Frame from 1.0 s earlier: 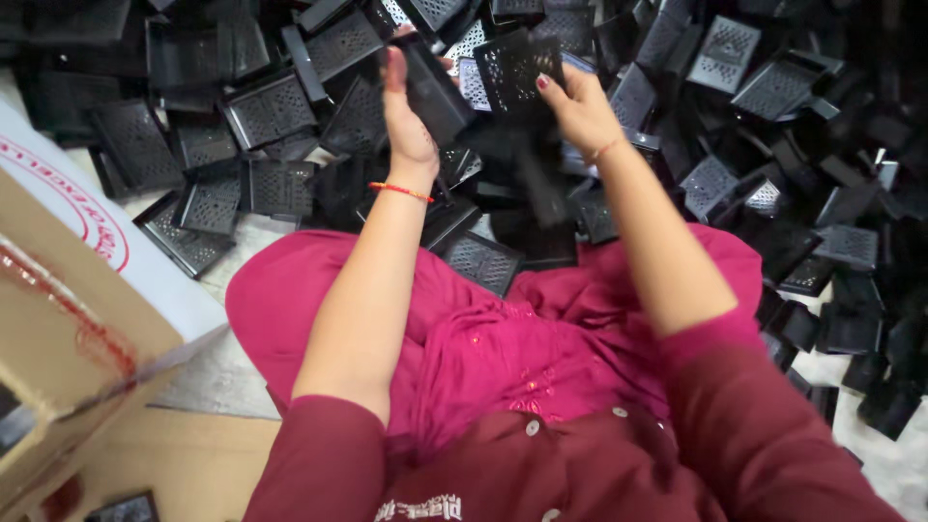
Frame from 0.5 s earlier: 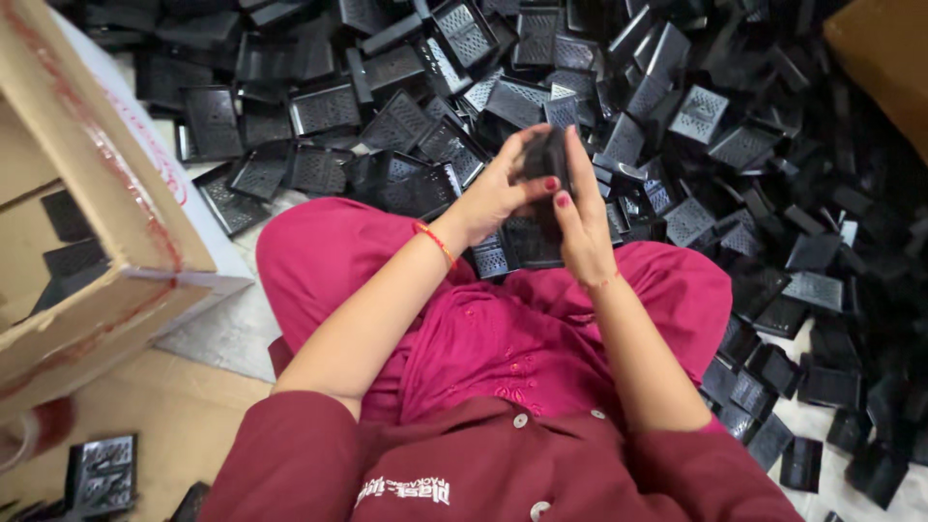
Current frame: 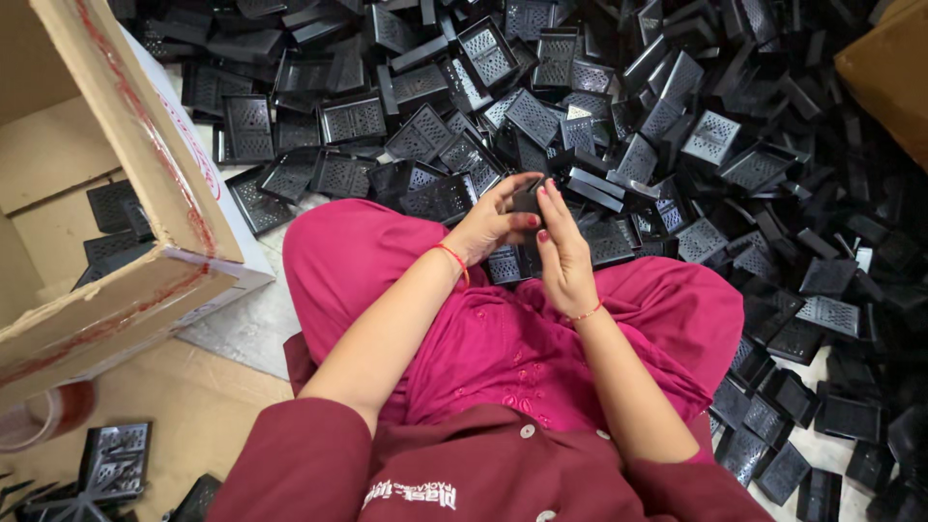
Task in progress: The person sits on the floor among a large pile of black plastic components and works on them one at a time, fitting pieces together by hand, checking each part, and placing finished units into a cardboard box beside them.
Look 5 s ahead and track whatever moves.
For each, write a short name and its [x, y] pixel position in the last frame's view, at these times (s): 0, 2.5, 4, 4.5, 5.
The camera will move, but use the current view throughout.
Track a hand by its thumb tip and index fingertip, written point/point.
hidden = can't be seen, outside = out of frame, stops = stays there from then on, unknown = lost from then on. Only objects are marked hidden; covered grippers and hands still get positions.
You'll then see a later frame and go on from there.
black plastic tray: [525, 206] [57, 230] hidden hidden hidden
black perforated plastic lid: [536, 203] [60, 230] hidden hidden hidden
black plastic tray: hidden hidden [515, 181] [519, 174] [537, 172]
black perforated plastic lid: hidden hidden hidden [587, 132] [549, 173]
left hand: [534, 220]/[539, 177] [68, 208]/[51, 230] [492, 167]/[533, 170] [516, 163]/[517, 138] [536, 189]/[541, 142]
right hand: [543, 233]/[538, 191] [598, 205]/[611, 179] unknown

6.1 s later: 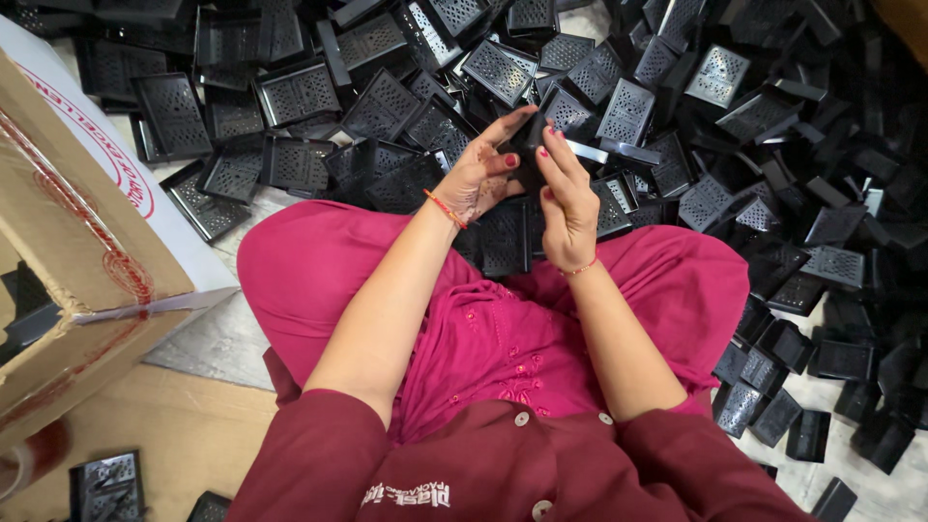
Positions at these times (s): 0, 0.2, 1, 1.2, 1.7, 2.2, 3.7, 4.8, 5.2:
black plastic tray: [525, 149] [524, 146] [520, 154] [521, 154] [507, 162] [510, 150] hidden hidden hidden
black perforated plastic lid: [535, 148] [532, 145] [530, 152] [529, 153] [514, 159] [519, 144] hidden hidden hidden
left hand: [516, 160]/[531, 109] [517, 163]/[532, 111] [514, 169]/[518, 119] [517, 168]/[518, 121] [498, 145]/[501, 118] [478, 121]/[506, 105] outside [362, 83]/[340, 56] [401, 114]/[400, 99]
right hand: [550, 186]/[538, 150] [544, 187]/[531, 152] [549, 182]/[541, 143] [545, 189]/[534, 148] [521, 202]/[512, 133] [536, 192]/[545, 158] [566, 172]/[572, 160] [567, 200]/[584, 173] [558, 182]/[579, 158]

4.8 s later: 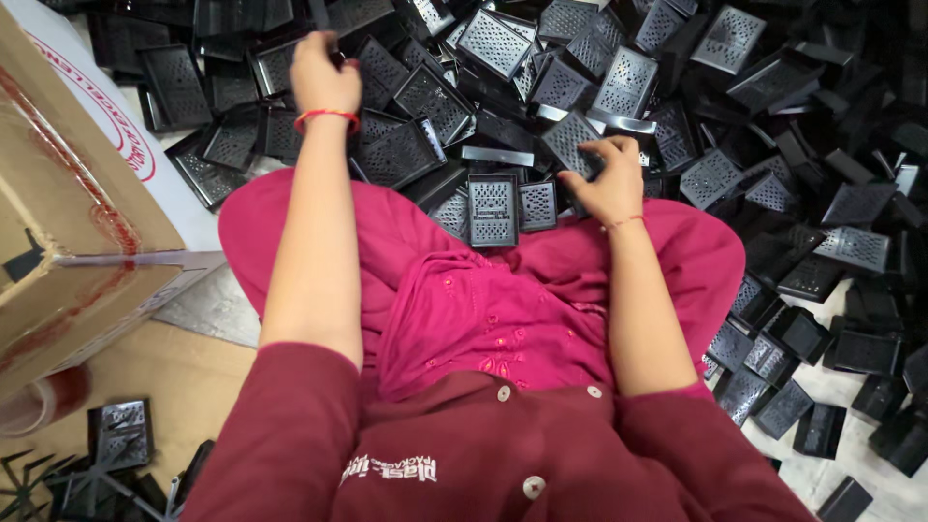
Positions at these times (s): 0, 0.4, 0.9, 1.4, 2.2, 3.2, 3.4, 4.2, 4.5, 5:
black plastic tray: hidden hidden [425, 79] [438, 130] [504, 169] [499, 161] [498, 165] outside hidden hidden
black perforated plastic lid: [574, 144] [565, 133] [558, 134] [567, 105] [517, 168] [507, 157] [505, 162] outside hidden hidden
left hand: [357, 54]/[334, 27] [398, 86]/[396, 71] [424, 93]/[409, 79] [381, 115]/[418, 71] [505, 184]/[508, 133] [479, 143]/[491, 119] [481, 144]/[493, 124] outside [53, 209]/outside [444, 129]/[445, 119]
right hand: [566, 175]/[582, 147] [558, 157]/[580, 132] [547, 156]/[565, 133] [571, 130]/[576, 90] [525, 198]/[523, 156] [522, 197]/[536, 168] [515, 198]/[523, 170] [502, 193]/[505, 184] [502, 196]/[505, 188] [506, 199]/[508, 191]

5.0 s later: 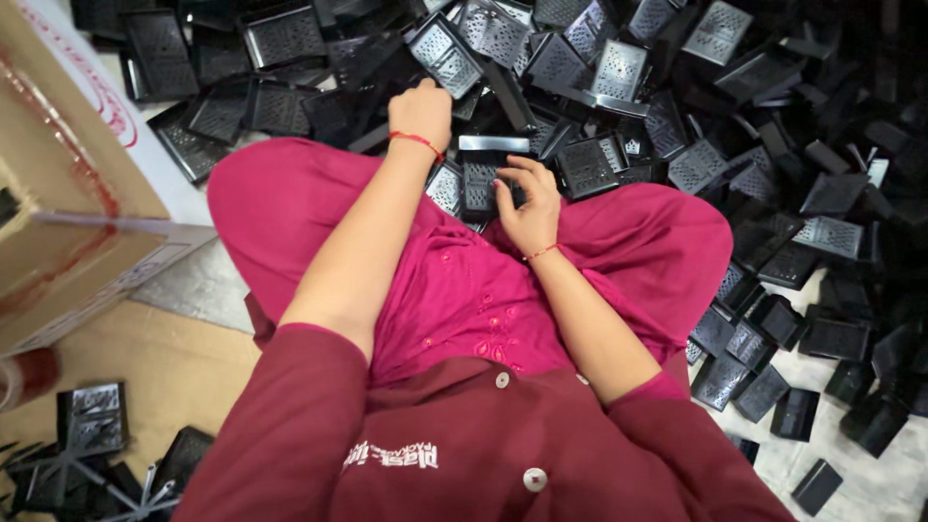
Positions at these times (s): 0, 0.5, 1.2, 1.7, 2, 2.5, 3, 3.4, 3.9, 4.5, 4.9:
black plastic tray: hidden [508, 136] [461, 71] [464, 74] [473, 69] [466, 115] [490, 161] [491, 161] [494, 147] stops
black perforated plastic lid: hidden hidden hidden [554, 65] [571, 67] [565, 112] [535, 149] [518, 147] [505, 145] [504, 144] [503, 137]
left hand: [437, 113]/[438, 102] [492, 98]/[489, 94] [401, 24]/[474, 15] [421, 23]/[490, 17] [451, 42]/[487, 22] [444, 115]/[459, 54] [477, 163]/[504, 105] [471, 151]/[506, 103] [486, 150]/[500, 103] [487, 163]/[494, 117] [465, 123]/[480, 87]
right hand: [500, 182]/[502, 174] [504, 154]/[519, 135] [533, 71]/[554, 14] [543, 109]/[556, 66] [569, 115]/[593, 98] [557, 144]/[576, 121] [524, 174]/[572, 117] [526, 170]/[543, 136] [511, 179]/[510, 139] [503, 181]/[502, 137] [496, 190]/[531, 126]

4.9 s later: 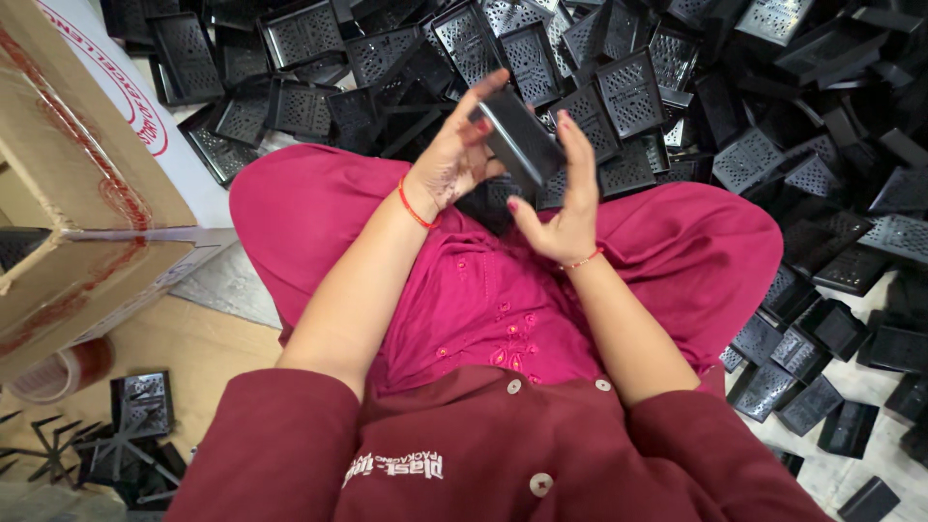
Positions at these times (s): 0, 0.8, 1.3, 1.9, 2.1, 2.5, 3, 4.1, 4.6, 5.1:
black perforated plastic lid: [526, 135] [512, 149] hidden hidden hidden hidden hidden hidden hidden hidden
black plastic tray: [583, 125] [583, 125] [578, 114] [567, 114] [477, 112] [467, 99] [498, 110] [520, 143] [512, 134] [513, 137]
black perforated plastic lid: hidden hidden hidden hidden hidden [533, 41] [581, 110] [531, 140] [520, 129] [515, 128]
left hand: [485, 122]/[504, 79] [499, 117]/[489, 115] unknown
right hand: [518, 192]/[556, 124] [524, 180]/[537, 153] [583, 135]/[595, 115] [569, 152]/[573, 129] [530, 161]/[526, 140] [520, 102]/[512, 82] [586, 141]/[604, 107] [532, 177]/[537, 127] [531, 174]/[539, 141] [532, 170]/[545, 142]

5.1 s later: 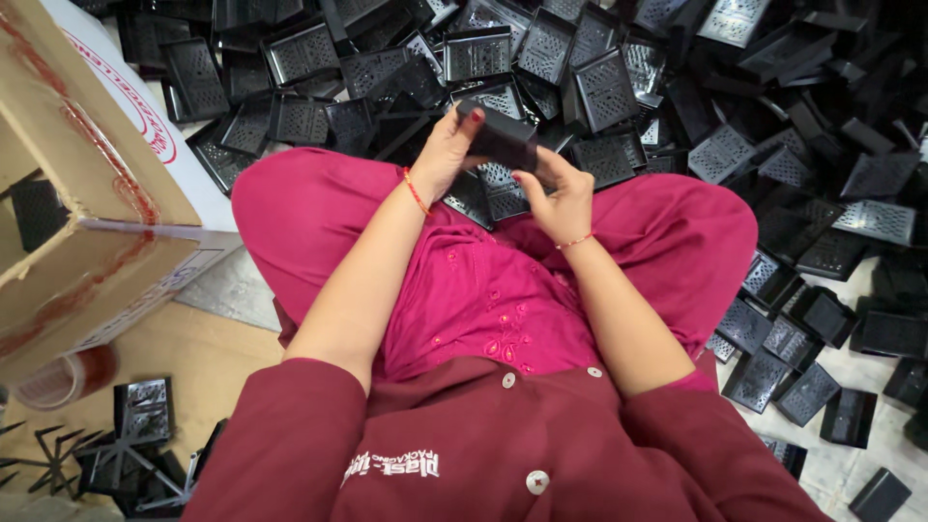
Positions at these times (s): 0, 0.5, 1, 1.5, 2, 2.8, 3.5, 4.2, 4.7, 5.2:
black plastic tray: [497, 136] outside hidden hidden hidden hidden hidden hidden hidden hidden
black perforated plastic lid: [500, 132] outside hidden hidden hidden hidden hidden hidden hidden hidden
black plastic tray: hidden hidden hidden [589, 95] [473, 130] [480, 136] [503, 180] [489, 149] [520, 131] [502, 141]
black perforated plastic lid: hidden hidden hidden hidden hidden [567, 43] [533, 139] [570, 109] [523, 170] [522, 145]
left hand: [475, 109]/[488, 113] outside [211, 97]/[193, 84] [493, 123]/[492, 110] [433, 84]/[468, 73] [440, 79]/[479, 73] [474, 105]/[509, 98] [475, 140]/[488, 122] [511, 150]/[506, 123] [509, 176]/[514, 100]
right hand: [518, 170]/[529, 143] [535, 147]/[542, 136] [517, 151]/[524, 114] [600, 123]/[616, 103] [533, 105]/[528, 100] [570, 72]/[575, 58] [518, 155]/[540, 120] [558, 151]/[581, 117] [503, 179]/[514, 147] [524, 164]/[525, 123]

